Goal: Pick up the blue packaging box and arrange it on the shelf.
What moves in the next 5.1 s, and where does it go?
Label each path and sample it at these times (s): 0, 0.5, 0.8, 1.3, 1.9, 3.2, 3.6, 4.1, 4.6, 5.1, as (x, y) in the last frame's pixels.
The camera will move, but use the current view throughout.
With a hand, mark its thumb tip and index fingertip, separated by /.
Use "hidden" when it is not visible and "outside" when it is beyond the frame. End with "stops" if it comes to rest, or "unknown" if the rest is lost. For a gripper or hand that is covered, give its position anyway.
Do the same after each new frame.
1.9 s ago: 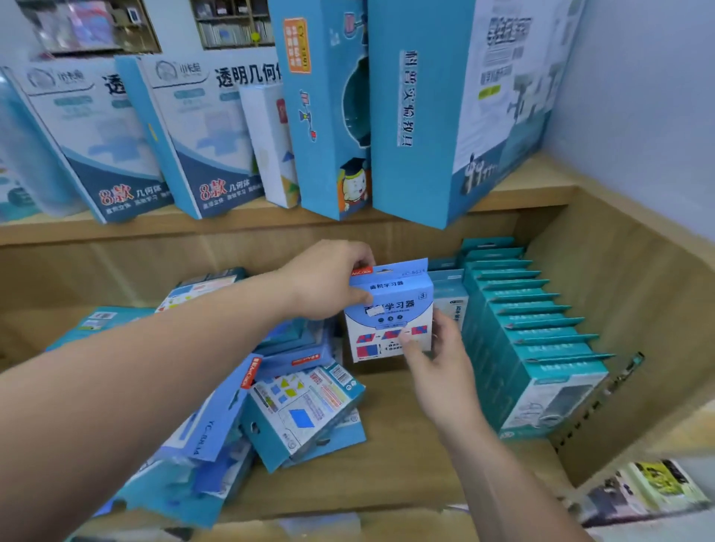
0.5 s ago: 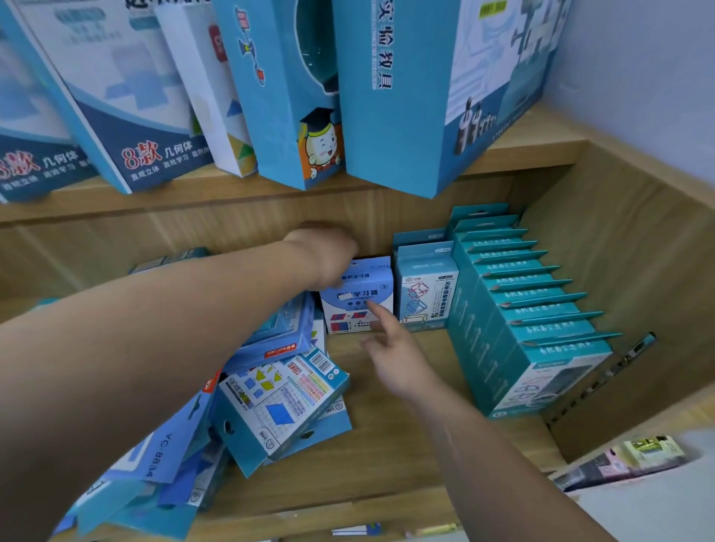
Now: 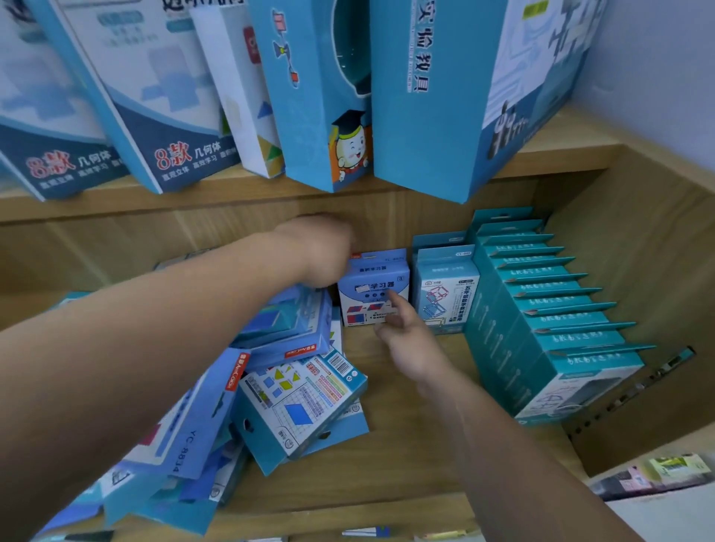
blue and white packaging box: (374, 288) (375, 260) stops
blue and white packaging box: hidden (271, 277) (270, 271) (377, 290) (378, 309) (375, 276) stops
blue and white packaging box: (188, 416) (188, 416) (188, 416) (188, 416) hidden (166, 407) (165, 405) (134, 359) (344, 344) (377, 322)
left hand: (345, 259)/(333, 260) (282, 304)/(272, 270) (265, 271)/(270, 259) (372, 255)/(363, 259) (353, 285)/(350, 287) (172, 504)/(153, 402) (161, 482)/(150, 403) (74, 402)/(83, 360) (290, 335)/(299, 305) (347, 312)/(337, 287)
right hand: (378, 322)/(388, 287) (312, 296)/(309, 270) (301, 287)/(307, 246) (403, 296)/(409, 289) (400, 318)/(406, 320) (266, 372)/(262, 337) (233, 378)/(210, 362) (185, 357)/(216, 302) (373, 340)/(383, 315) (388, 316)/(398, 305)

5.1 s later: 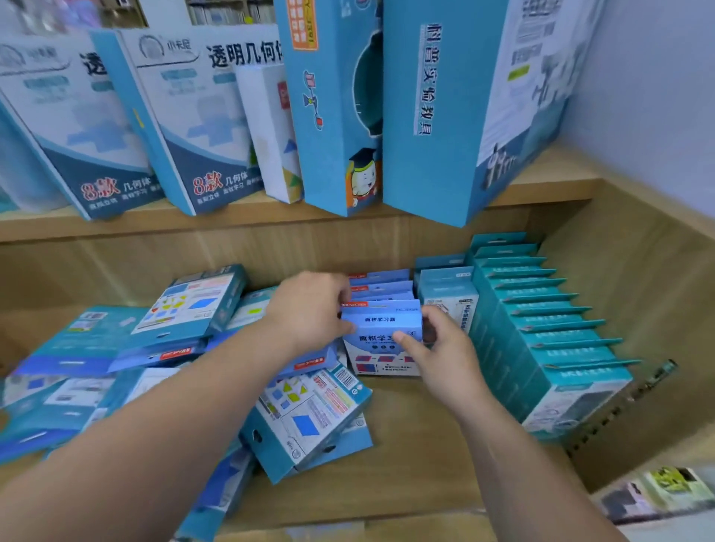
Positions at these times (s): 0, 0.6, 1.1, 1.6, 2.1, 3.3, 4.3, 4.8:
blue and white packaging box: (383, 338) (382, 329) (387, 327) (388, 323) (374, 325) stops
light blue box with cube drawings: (143, 388) (143, 388) (143, 388) (143, 388) (140, 414) (138, 412) (442, 373) (451, 336)
left hand: (356, 327)/(346, 303) (350, 318)/(338, 297) (360, 321)/(342, 306) (334, 316)/(322, 304) (70, 404)/(73, 388) (112, 458)/(141, 387) (437, 359)/(428, 338) (444, 328)/(436, 294)
right hand: (393, 332)/(404, 321) (374, 353)/(376, 341) (382, 351)/(385, 340) (366, 345)/(365, 347) (184, 369)/(194, 356) (94, 422)/(162, 363) (450, 378)/(463, 348) (449, 379)/(471, 343)

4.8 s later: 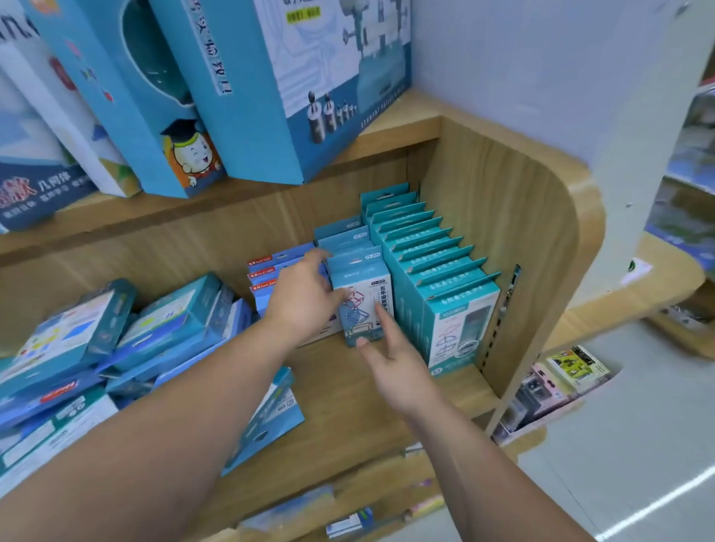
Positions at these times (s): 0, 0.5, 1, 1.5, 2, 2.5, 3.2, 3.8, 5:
teal and white box with graph drawings: (50, 441) (50, 441) (50, 441) (73, 468) (60, 478) (37, 482) outside outside outside
teal box with colorful shapes and barcode: (266, 405) (266, 405) (266, 405) (228, 413) (226, 413) (253, 389) stops
left hand: (349, 290)/(335, 259) (340, 281)/(336, 247) (239, 337)/(245, 320) (118, 516)/(94, 475) outside/(62, 520) (22, 510)/(14, 498) outside outside outside
right hand: (359, 336)/(376, 297) (347, 326)/(368, 279) (306, 334)/(302, 323) (192, 471)/(217, 412) (173, 439)/(200, 412) (81, 492)/(84, 411) outside outside outside

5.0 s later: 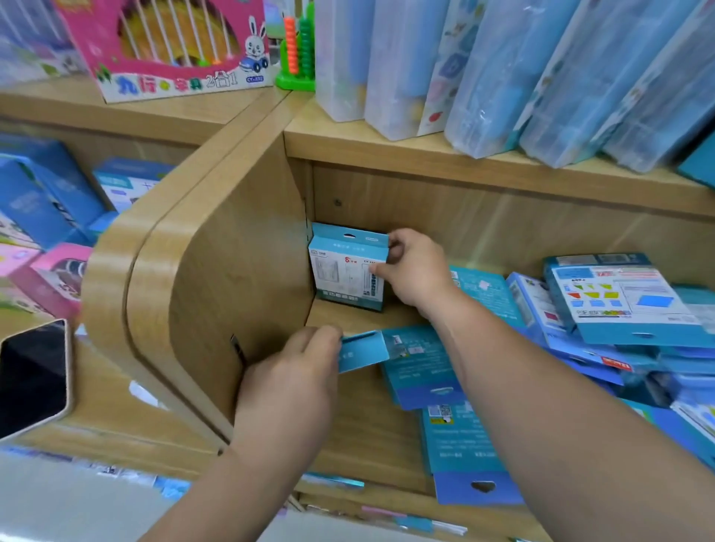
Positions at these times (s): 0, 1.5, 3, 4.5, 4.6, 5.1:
teal box with blue and yellow shapes: (360, 351) (418, 262) (417, 282) (435, 271) stops
teal Deli box with green disc window: (487, 296) (487, 296) (532, 268) (533, 270) (532, 265) (466, 266)
teal Deli box with green disc window: (422, 367) (422, 367) (422, 367) (415, 350) (400, 353) (347, 311)
left hand: (326, 350)/(333, 346) (410, 262)/(387, 206) (398, 269)/(393, 233) (384, 365)/(399, 351) (380, 347)/(391, 340) (318, 296)/(321, 300)
right hand: (372, 266)/(378, 248) (465, 275)/(460, 252) (577, 226)/(571, 251) (567, 239)/(564, 259) (568, 233)/(562, 251) (486, 224)/(479, 234)

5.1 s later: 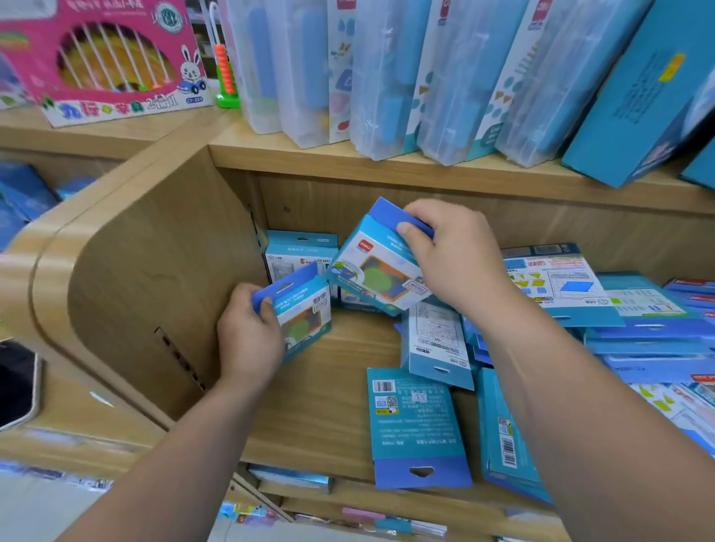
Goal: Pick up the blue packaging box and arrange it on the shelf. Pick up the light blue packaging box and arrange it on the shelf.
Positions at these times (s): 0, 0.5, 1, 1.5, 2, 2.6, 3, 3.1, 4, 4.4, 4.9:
teal Deli box with green disc window: (381, 259) (374, 279) (331, 323) (336, 320) stops
teal Deli box with green disc window: (295, 311) (287, 315) (288, 291) (277, 311) stops
light blue box with cube drawings: (437, 343) (437, 343) (437, 343) (436, 334) (456, 333) (532, 330) (610, 340) (638, 355) outside outside outside
left hand: (265, 296)/(267, 300) (271, 327)/(253, 295) (278, 320)/(270, 280) (405, 378)/(403, 339) (427, 346)/(428, 336) (524, 324)/(499, 272) (583, 330)/(593, 289) (613, 346)/(616, 302) outside outside outside
right hand: (404, 220)/(400, 231) (380, 240)/(381, 250) (323, 291)/(325, 290) (427, 341)/(428, 326) (455, 367)/(454, 349) (558, 286)/(547, 315) (659, 321)/(648, 311) (697, 351)/(694, 320) outside outside outside

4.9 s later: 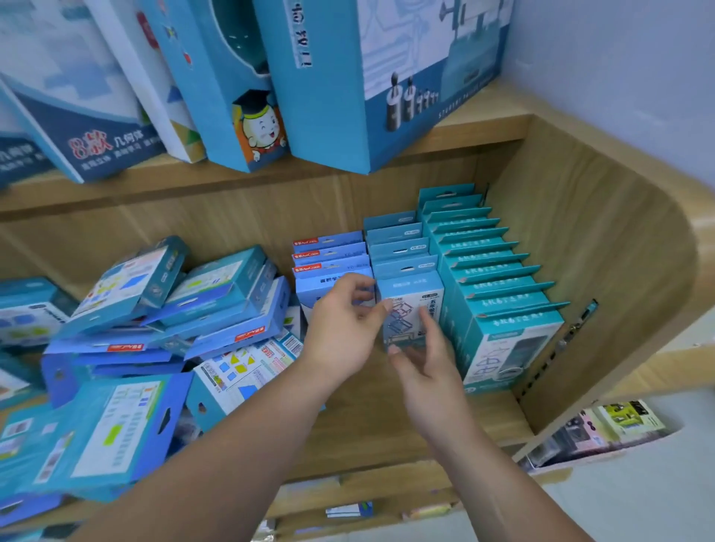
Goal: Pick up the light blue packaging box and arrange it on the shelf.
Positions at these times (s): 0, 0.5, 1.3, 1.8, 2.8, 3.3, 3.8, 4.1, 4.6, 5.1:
teal Deli box with blue contents: (117, 430) (117, 430) (128, 431) (79, 419) outside outside outside outside outside outside
teal Deli box with green disc window: (25, 458) (25, 458) (25, 458) (25, 458) (25, 458) (5, 469) outside outside outside outside
left hand: (390, 301)/(378, 286) (182, 390)/(180, 378) (105, 498)/(112, 410) (52, 476)/(78, 420) outside outside outside outside outside outside
right hand: (388, 347)/(415, 304) (242, 401)/(252, 377) (147, 440)/(177, 404) (111, 411)/(85, 387) outside outside outside outside outside outside

